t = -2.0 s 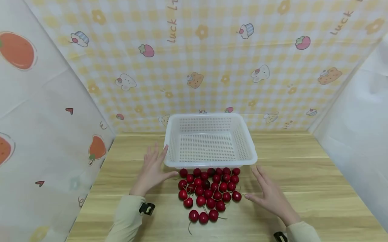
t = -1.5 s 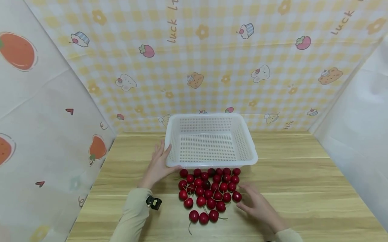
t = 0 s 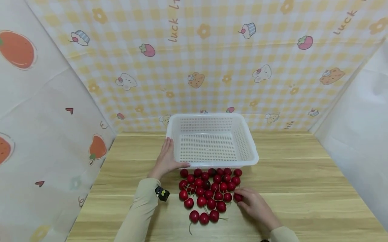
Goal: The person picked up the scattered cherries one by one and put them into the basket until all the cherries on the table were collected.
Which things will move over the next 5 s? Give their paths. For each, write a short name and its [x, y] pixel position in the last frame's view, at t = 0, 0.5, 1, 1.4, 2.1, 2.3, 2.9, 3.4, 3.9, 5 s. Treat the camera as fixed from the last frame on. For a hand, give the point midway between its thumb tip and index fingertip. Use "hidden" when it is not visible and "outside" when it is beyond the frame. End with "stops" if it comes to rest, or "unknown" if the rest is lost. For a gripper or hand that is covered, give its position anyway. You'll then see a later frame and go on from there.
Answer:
red cherry: [238, 197] [243, 186] [237, 151] [222, 135] [212, 136] [210, 138] [207, 144] [211, 146] stops
right hand: [235, 199] [239, 188] [233, 154] [220, 138] [210, 139] [208, 142] [206, 147] [207, 143] [202, 137] [217, 196]

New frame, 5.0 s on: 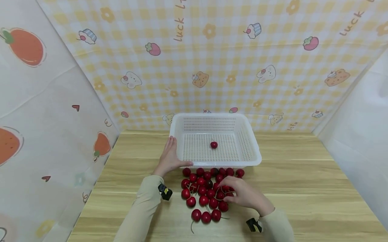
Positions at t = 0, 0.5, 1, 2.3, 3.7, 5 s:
red cherry: [223, 206] [223, 206] [222, 210] [226, 184] [217, 127] [223, 144]
right hand: [219, 195] [220, 211] [218, 215] [223, 186] [214, 129] [217, 137]

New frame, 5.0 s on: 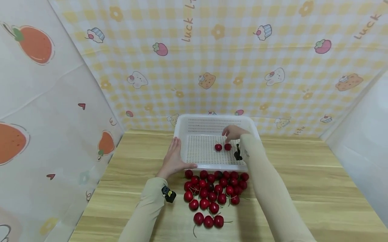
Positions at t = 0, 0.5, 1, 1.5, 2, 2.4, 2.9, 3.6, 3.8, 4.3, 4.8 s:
red cherry: [219, 221] [219, 221] [219, 221] [218, 222] [217, 223] [217, 222] [221, 215] [222, 146] [220, 127] [218, 135] [220, 144]
right hand: [222, 139] [219, 141] [212, 207] [211, 225] [211, 226] [212, 226] [217, 221] [218, 153] [215, 132] [215, 138] [217, 148]

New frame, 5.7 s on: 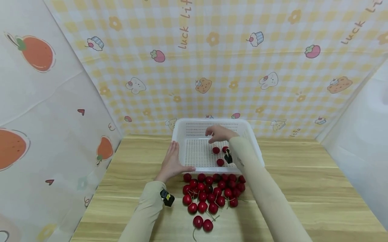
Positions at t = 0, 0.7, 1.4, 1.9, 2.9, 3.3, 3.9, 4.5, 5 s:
red cherry: [213, 208] [213, 208] [213, 210] [212, 214] [214, 201] [216, 166] [217, 127] [221, 142] [224, 148]
right hand: [205, 141] [209, 185] [208, 217] [207, 220] [209, 206] [210, 171] [214, 131] [220, 148] [219, 149]

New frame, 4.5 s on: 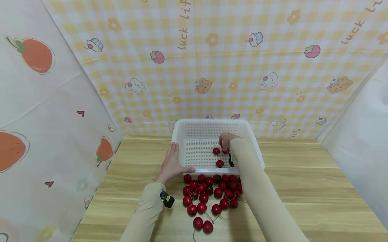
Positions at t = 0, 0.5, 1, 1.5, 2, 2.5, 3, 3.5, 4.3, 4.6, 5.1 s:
red cherry: [221, 143] [223, 149] [226, 155] stops
red cherry: [208, 227] [208, 227] [208, 227] [208, 227] [208, 227] [207, 229] [206, 229] [209, 219] [218, 154] [218, 129] [227, 143]
right hand: [220, 149] [219, 149] [215, 141] [203, 171] [202, 219] [200, 236] [200, 234] [202, 225] [213, 159] [213, 134] [226, 148]

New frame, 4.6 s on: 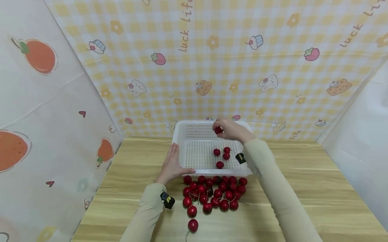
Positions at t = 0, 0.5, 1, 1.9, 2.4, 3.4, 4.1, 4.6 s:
red cherry: [218, 130] [227, 144] [232, 156] [232, 156] [232, 156] [232, 156] hidden hidden
red cherry: [193, 225] [193, 225] [193, 225] [193, 225] [191, 225] hidden [209, 161] [208, 133]
right hand: [213, 135] [227, 149] [229, 154] [197, 181] [180, 238] outside [203, 165] [207, 140]

